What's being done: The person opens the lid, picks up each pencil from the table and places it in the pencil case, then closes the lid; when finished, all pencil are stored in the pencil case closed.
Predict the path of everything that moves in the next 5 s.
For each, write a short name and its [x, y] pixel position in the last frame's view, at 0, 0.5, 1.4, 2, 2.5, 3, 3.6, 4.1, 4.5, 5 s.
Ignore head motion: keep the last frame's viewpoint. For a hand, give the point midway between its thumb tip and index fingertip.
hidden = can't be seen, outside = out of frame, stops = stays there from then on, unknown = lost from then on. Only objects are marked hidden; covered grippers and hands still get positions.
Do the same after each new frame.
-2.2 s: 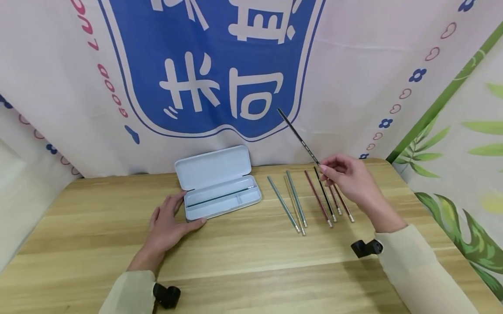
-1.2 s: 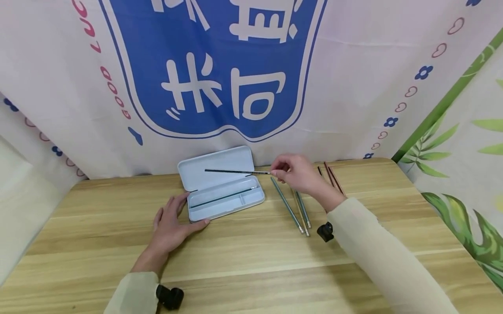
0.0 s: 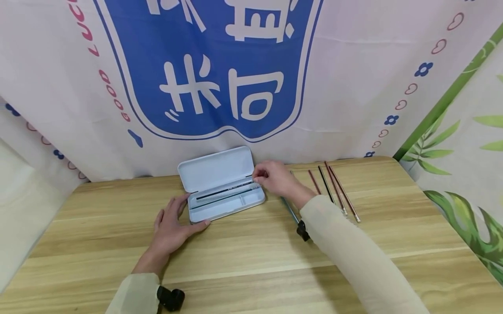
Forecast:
right hand: [247, 180] [240, 185] [242, 184] [307, 191] [336, 192] [344, 202] [345, 209] [344, 211] stops

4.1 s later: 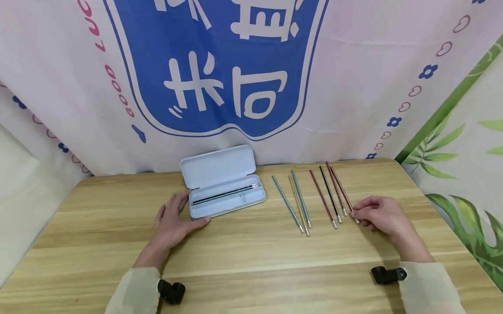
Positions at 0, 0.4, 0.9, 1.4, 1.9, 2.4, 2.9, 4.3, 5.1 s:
red pencil: [343, 193] [343, 193] [345, 195] [346, 194] [350, 190] [355, 183] [356, 173] [258, 176] [224, 190]
right hand: [344, 212] [346, 215] [346, 214] [348, 212] [352, 207] [356, 203] [360, 195] [281, 176] [243, 179]

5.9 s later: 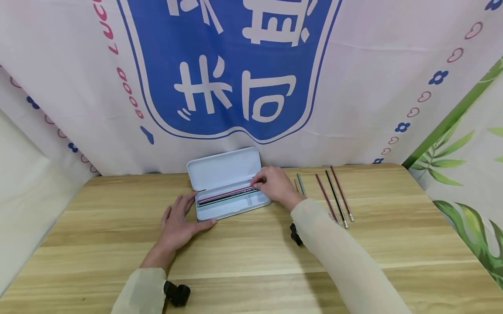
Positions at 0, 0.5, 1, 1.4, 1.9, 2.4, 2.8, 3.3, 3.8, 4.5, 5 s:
red pencil: [342, 194] [342, 194] [342, 194] [342, 194] [342, 194] [342, 194] [342, 194] [355, 200] [355, 204] [358, 201] [362, 195]
right hand: [246, 185] [247, 184] [265, 179] [295, 193] [323, 205] [345, 210] [346, 211] [343, 214] [345, 218] [346, 214] [351, 210]

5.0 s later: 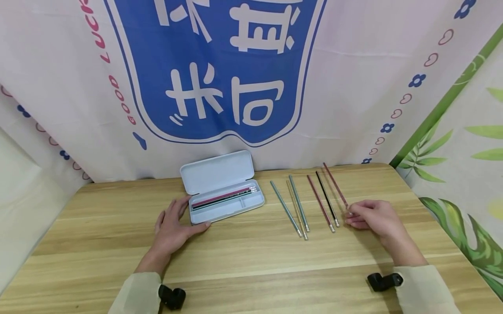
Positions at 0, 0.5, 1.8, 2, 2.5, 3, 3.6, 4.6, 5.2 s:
red pencil: [337, 189] [338, 179] [246, 186] [240, 188] [228, 195] [226, 198] stops
right hand: [341, 209] [342, 201] [273, 187] [264, 186] [249, 189] [245, 190] [243, 192] [242, 190] [285, 174]

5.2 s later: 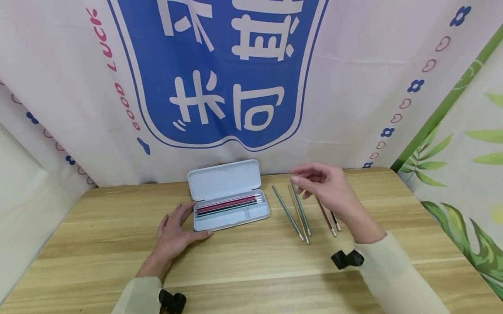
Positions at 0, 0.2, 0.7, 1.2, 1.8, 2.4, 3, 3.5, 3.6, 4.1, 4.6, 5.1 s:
dark green pencil: [334, 217] [334, 217] [334, 217] [334, 217] [334, 217] [328, 203] [326, 204] [326, 204] [326, 204] [330, 194] [315, 190] [274, 187]
right hand: [286, 177] [301, 187] [326, 205] [329, 213] [328, 219] [330, 224] [330, 226] [332, 225] [333, 223] [337, 215] [326, 210] [295, 196]

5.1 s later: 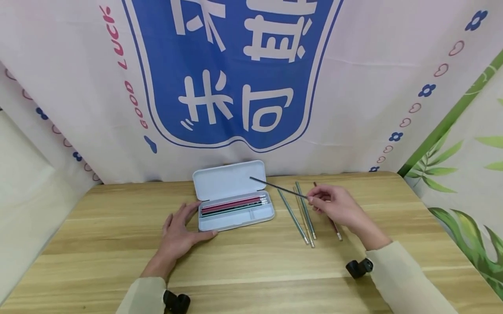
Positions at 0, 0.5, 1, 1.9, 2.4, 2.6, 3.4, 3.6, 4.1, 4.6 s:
dark green pencil: [283, 189] [257, 192] [250, 197] [233, 201] stops
right hand: [301, 198] [279, 190] [269, 190] [252, 191] [254, 192] [256, 189] [315, 200] [320, 205] [323, 216] [326, 224]

